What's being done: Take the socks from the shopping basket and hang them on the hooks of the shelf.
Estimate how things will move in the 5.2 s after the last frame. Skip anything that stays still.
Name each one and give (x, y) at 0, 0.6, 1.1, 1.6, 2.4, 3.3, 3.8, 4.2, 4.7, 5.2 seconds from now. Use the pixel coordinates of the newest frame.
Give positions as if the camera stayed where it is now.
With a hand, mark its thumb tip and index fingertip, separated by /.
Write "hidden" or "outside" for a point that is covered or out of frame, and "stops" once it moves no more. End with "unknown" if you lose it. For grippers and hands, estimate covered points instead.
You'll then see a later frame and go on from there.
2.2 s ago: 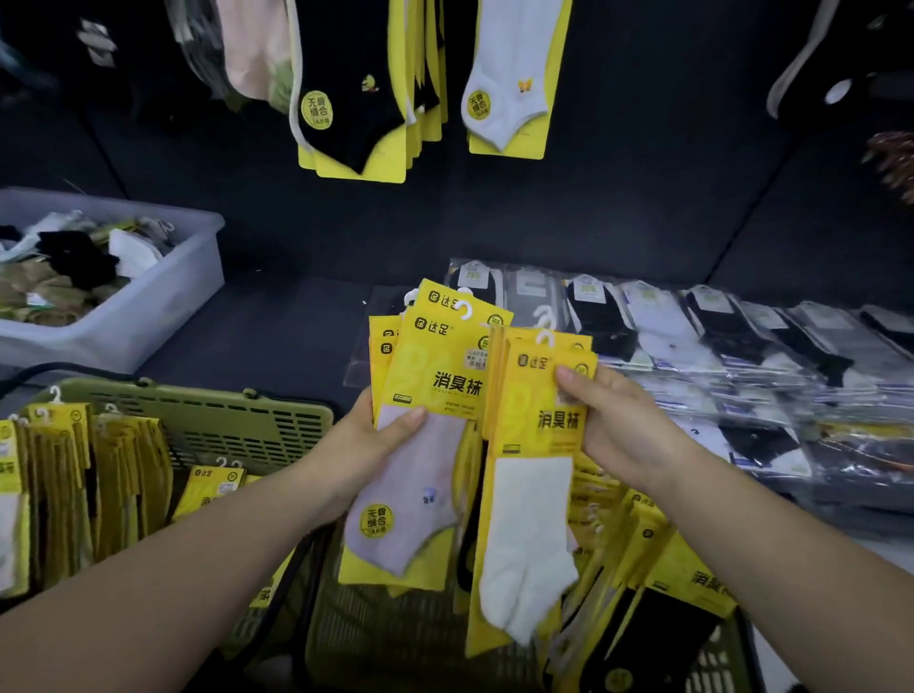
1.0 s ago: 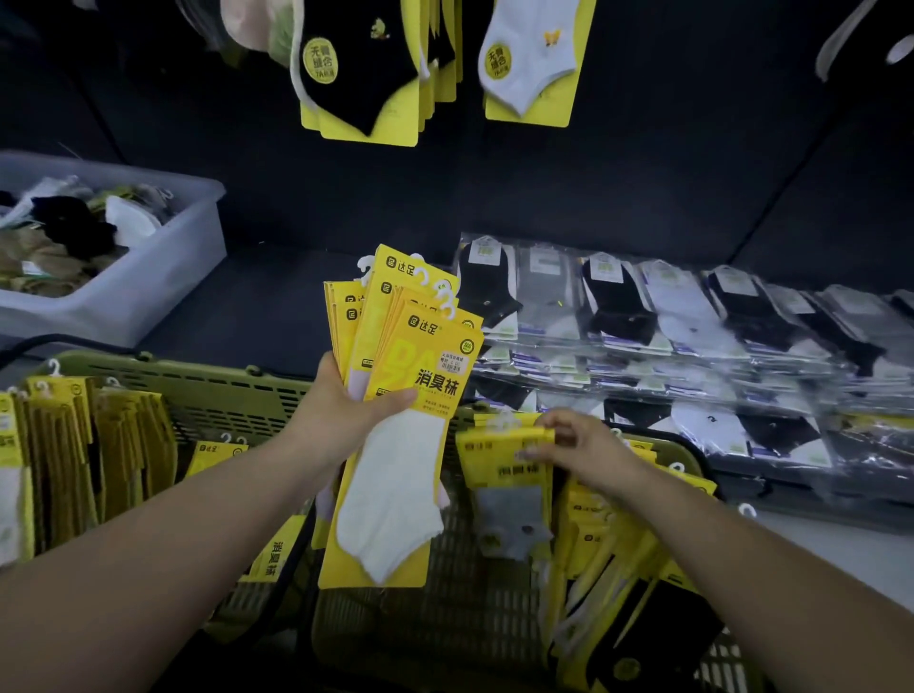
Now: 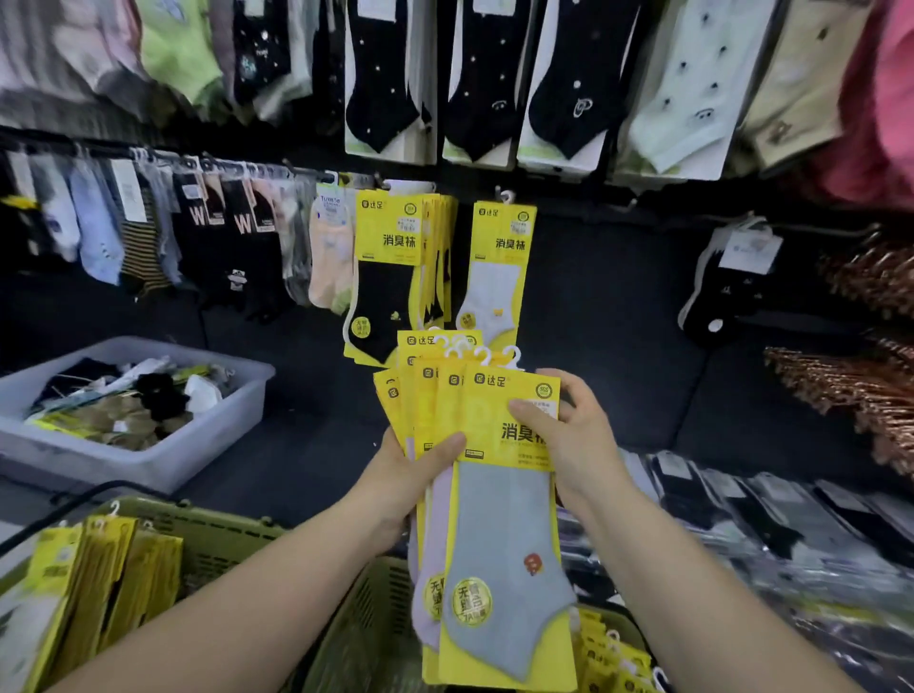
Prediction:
grey sock pack with red emblem: (504, 529) (500, 307) (481, 272) (481, 272) hidden hidden hidden hidden hidden hidden
lavender sock pack with blue emblem: hidden (399, 383) (416, 356) (465, 354) (481, 254) hidden hidden hidden hidden hidden
plain white sock pack: hidden hidden hidden (401, 350) (409, 354) (484, 283) (483, 252) hidden hidden hidden
pale pink sock pack: hidden hidden hidden hidden hidden (387, 340) (409, 346) (437, 333) (483, 280) (478, 231)
black sock pack with round sticker: hidden hidden hidden hidden hidden hidden hidden (393, 339) (387, 353) (429, 345)
left hand: (465, 440)/(439, 416) (390, 326)/(360, 308) (411, 301)/(380, 284) (403, 308)/(381, 291) (408, 305)/(377, 290) (376, 308)/(358, 293) (399, 301)/(378, 291) (393, 309)/(379, 296) (379, 314)/(362, 299) (392, 303)/(388, 291)
right hand: (509, 404)/(531, 374) (519, 205)/(511, 210) (480, 226)/(489, 230) (490, 250)/(485, 248) (423, 271)/(448, 268) (501, 191)/(496, 191) (417, 261)/(436, 260) (475, 243)/(473, 237) (510, 204)/(508, 201) (428, 266)/(442, 243)

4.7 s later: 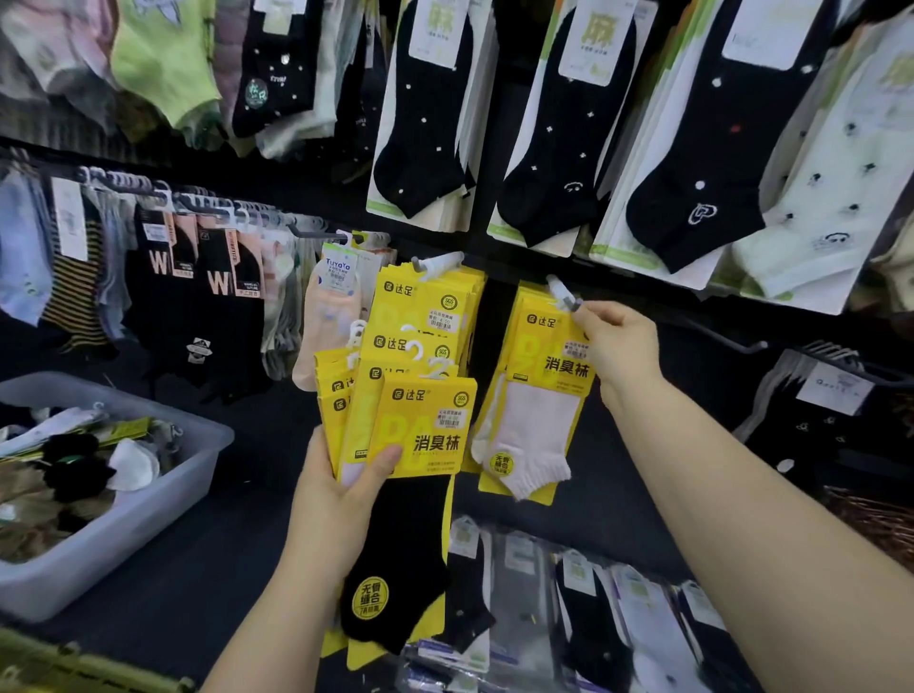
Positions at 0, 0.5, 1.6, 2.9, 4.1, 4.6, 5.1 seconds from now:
pale pink sock pack: (536, 400) (551, 349) hidden hidden hidden hidden hidden
black sock pack with round sticker: (404, 514) (471, 516) (549, 384) hidden hidden hidden hidden
lavender sock pack with blue emblem: hidden hidden (443, 524) (555, 369) hidden hidden hidden
grey sock pack with red emblem: hidden hidden hidden (480, 512) (529, 410) (549, 376) hidden
white sock pack with round sticker: hidden hidden hidden hidden (410, 529) (472, 536) (540, 428)
white sock pack with butterfly: hidden hidden hidden hidden hidden (403, 505) (407, 526)
left hand: (396, 445)/(374, 421) (425, 450)/(411, 412) (435, 446)/(419, 411) (436, 442)/(437, 420) (398, 439)/(403, 427) (399, 435)/(409, 414) (391, 438)/(404, 424)
right hand: (576, 304)/(576, 301) (474, 387)/(497, 357) (457, 376)/(496, 358) (481, 378)/(498, 362) (587, 327)/(600, 308) (502, 393)/(502, 394) (576, 311)/(567, 314)

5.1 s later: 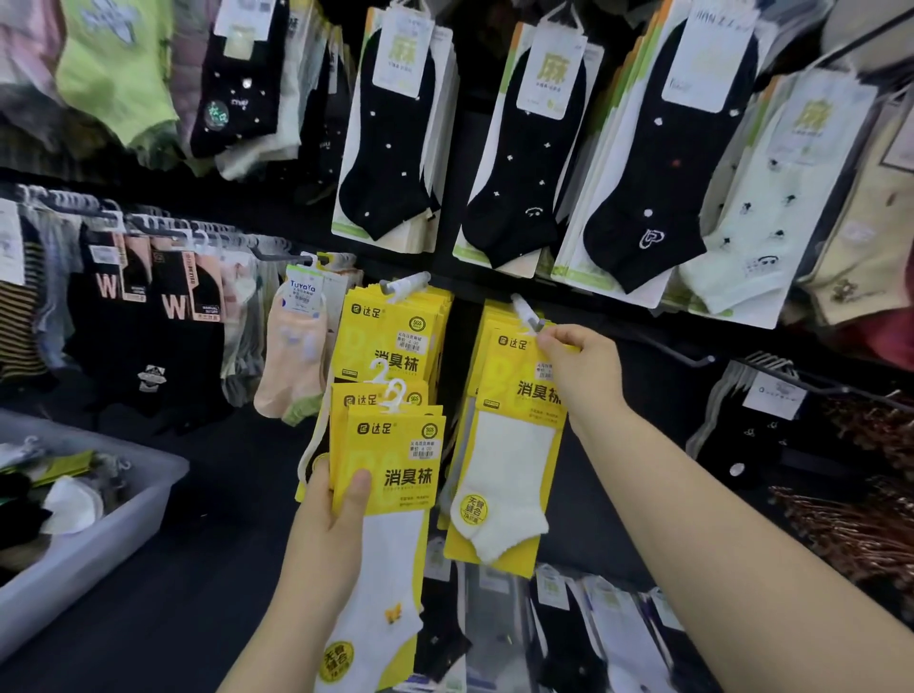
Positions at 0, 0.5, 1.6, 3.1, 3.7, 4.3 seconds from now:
white sock pack with round sticker: (510, 446) (517, 403) hidden hidden hidden hidden
white sock pack with butterfly: (380, 554) (419, 564) (500, 439) hidden hidden hidden
lavender sock pack with blue emblem: hidden hidden (387, 552) (510, 442) hidden hidden
plain black sock pack: hidden hidden (351, 434) (417, 524) (520, 451) (499, 438)
left hand: (362, 464)/(374, 449) (402, 471)/(408, 451) (365, 469)/(374, 452) (398, 473)/(418, 460) (460, 509)/(467, 475) (467, 464)/(428, 418)
right hand: (540, 331)/(532, 334) (428, 412)/(454, 412) (534, 325)/(526, 325) (518, 356)/(531, 348) (552, 330)/(536, 335) (522, 421)/(553, 406)

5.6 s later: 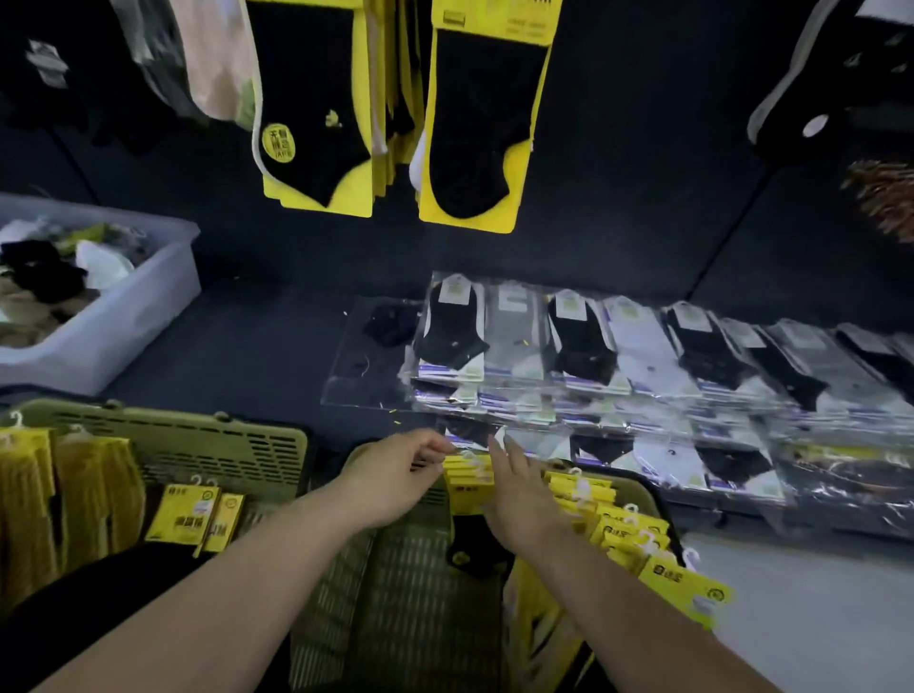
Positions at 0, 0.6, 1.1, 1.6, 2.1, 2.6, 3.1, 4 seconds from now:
black sock pack with round sticker: (474, 517) (459, 503) (479, 382) (501, 52) (497, 35) outside hidden hidden
black sock pack with yellow emblem: hidden hidden hidden (357, 249) (377, 250) (453, 213) (500, 84) outside
grey sock pack with red emblem: hidden hidden hidden hidden hidden (365, 213) (351, 235) (472, 160)
left hand: (441, 463)/(455, 452) (478, 490)/(460, 406) (509, 290)/(491, 247) (326, 131)/(332, 113) (336, 125)/(349, 111) (345, 107)/(354, 78) (325, 120)/(337, 105) (317, 105)/(340, 85)
right hand: (490, 501)/(491, 432) (489, 457)/(496, 414) (542, 238)/(549, 221) outside outside (492, 1)/outside outside outside

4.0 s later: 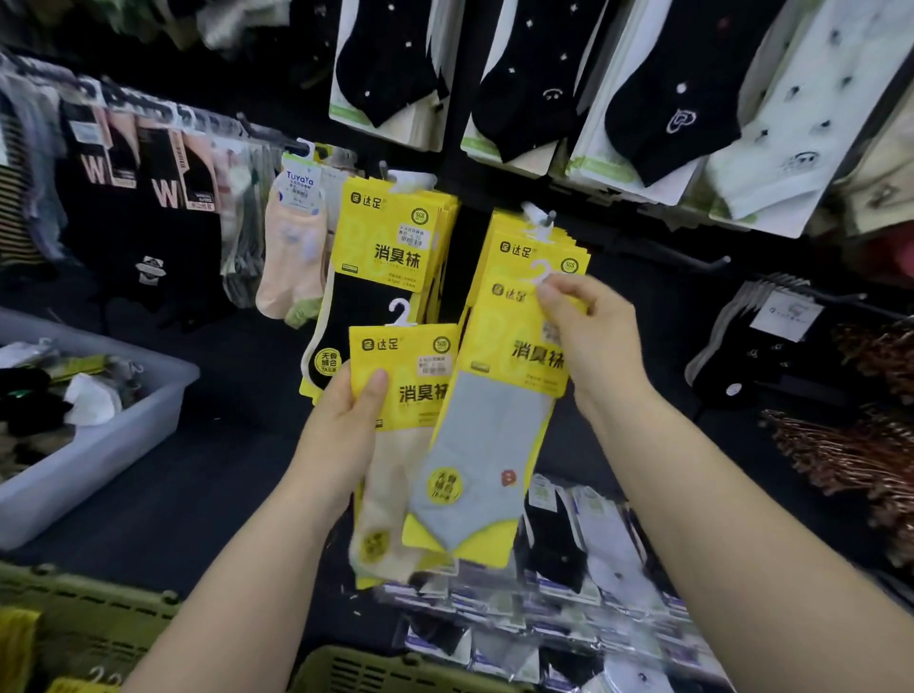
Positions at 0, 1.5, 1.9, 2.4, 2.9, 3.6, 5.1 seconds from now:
cream sock pack with green emblem: (397, 454) (518, 362) (510, 363) (505, 346) (485, 375) stops
left hand: (378, 366)/(400, 357) (446, 420)/(462, 388) (451, 429)/(458, 392) (452, 427)/(455, 387) (463, 435)/(474, 401) outside outside
right hand: (537, 284)/(536, 282) (548, 230)/(537, 233) (544, 229)/(541, 238) (498, 334)/(511, 271) (512, 346)/(519, 289) outside outside

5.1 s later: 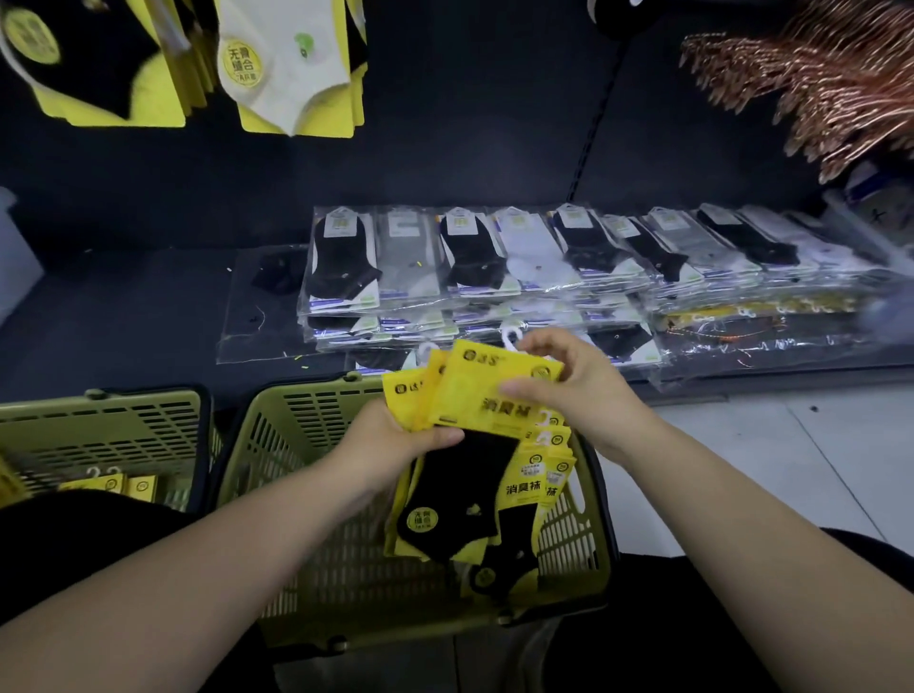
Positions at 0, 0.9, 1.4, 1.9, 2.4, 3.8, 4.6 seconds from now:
bunch of yellow-carded sock packs: (460, 450) (397, 430) (392, 407) (386, 403) (371, 282) (310, 134) (301, 107)
black sock pack with yellow emblem: hidden hidden (433, 445) (438, 433) (455, 321) outside hidden
cream sock pack with green emblem: hidden hidden hidden hidden hidden (371, 152) outside
left hand: (460, 437)/(453, 400) (399, 405)/(390, 389) (398, 361)/(404, 356) (410, 342)/(409, 330) (391, 219)/(371, 189) outside outside
right hand: (495, 388)/(510, 354) (512, 514)/(509, 444) (496, 391)/(495, 333) (444, 313)/(490, 303) (473, 197)/(497, 169) outside outside

